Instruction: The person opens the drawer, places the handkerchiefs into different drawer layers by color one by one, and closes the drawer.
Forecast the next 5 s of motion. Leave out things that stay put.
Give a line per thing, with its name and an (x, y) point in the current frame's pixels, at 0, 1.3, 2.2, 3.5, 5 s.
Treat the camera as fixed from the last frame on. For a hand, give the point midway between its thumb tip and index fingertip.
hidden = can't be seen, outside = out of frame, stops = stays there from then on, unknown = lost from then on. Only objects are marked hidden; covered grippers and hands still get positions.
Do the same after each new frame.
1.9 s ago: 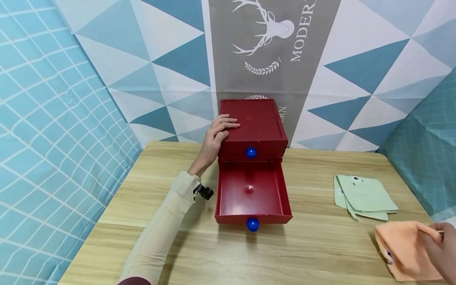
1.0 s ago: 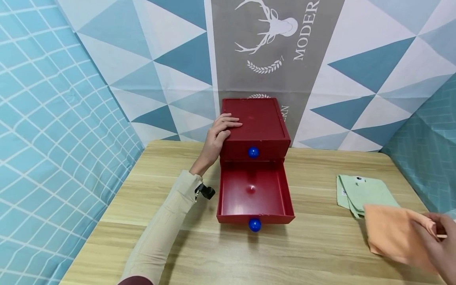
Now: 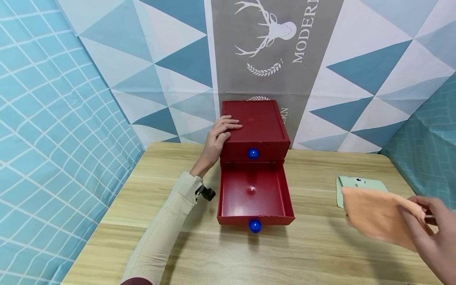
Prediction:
orange handkerchief: (378, 215) (320, 197) (263, 187) (251, 191) (254, 188)
right hand: (409, 204) (345, 190) (284, 180) (260, 179) (262, 217)

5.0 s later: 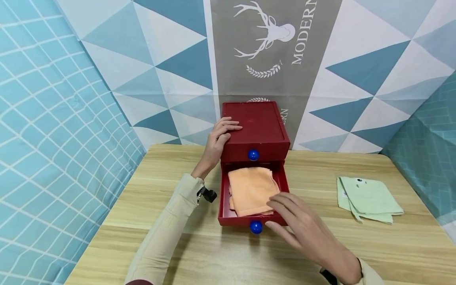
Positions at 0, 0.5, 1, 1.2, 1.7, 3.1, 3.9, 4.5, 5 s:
red drawer with blue knob: (256, 219) (256, 219) (256, 219) (256, 219) (256, 218) (257, 206) (255, 196) (253, 195) (254, 184)
right hand: (262, 218) (262, 211) (269, 247) (261, 259) (241, 241) (249, 222) (247, 211) (246, 210) (248, 197)

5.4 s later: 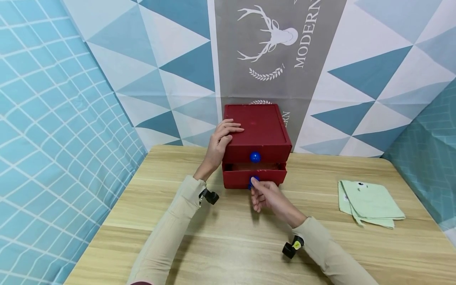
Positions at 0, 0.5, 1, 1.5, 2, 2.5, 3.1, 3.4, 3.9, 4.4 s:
red drawer with blue knob: hidden (247, 183) (247, 183) (252, 183) (252, 184) (252, 188) (254, 192) (254, 194) (255, 198) (255, 204)
right hand: (248, 189) (248, 181) (245, 180) (248, 193) (243, 193) (245, 200) (246, 211) (246, 214) (247, 222) (247, 236)

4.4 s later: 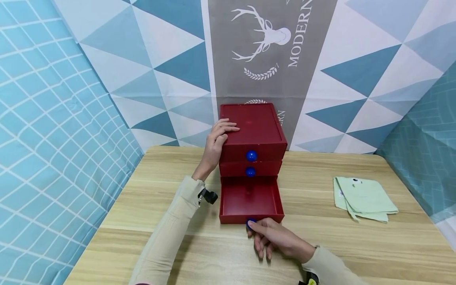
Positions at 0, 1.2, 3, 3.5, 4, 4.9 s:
light green handkerchief: (364, 198) (364, 198) hidden (350, 200) (343, 193) (331, 188)
right hand: (245, 234) (277, 244) unknown

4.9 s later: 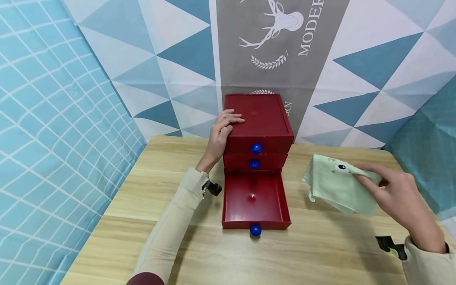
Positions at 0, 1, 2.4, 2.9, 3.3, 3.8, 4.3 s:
light green handkerchief: (340, 185) (295, 185) (254, 198) (254, 197) stops
red drawer with blue knob: (255, 202) (255, 202) (255, 202) (255, 202) (255, 202) (255, 202) (255, 223)
right hand: (354, 173) (309, 175) (256, 185) (258, 184) (271, 192) (249, 251) (248, 241)

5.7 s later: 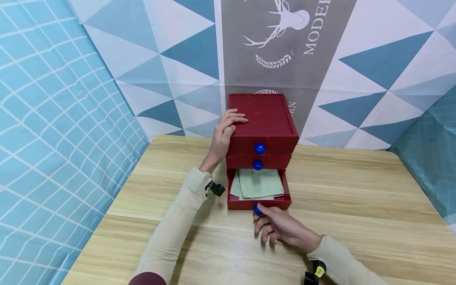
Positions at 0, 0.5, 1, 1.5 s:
red drawer with blue knob: (259, 203) (259, 193) (256, 182) (255, 175)
right hand: (252, 215) (252, 204) (250, 193) (251, 185)

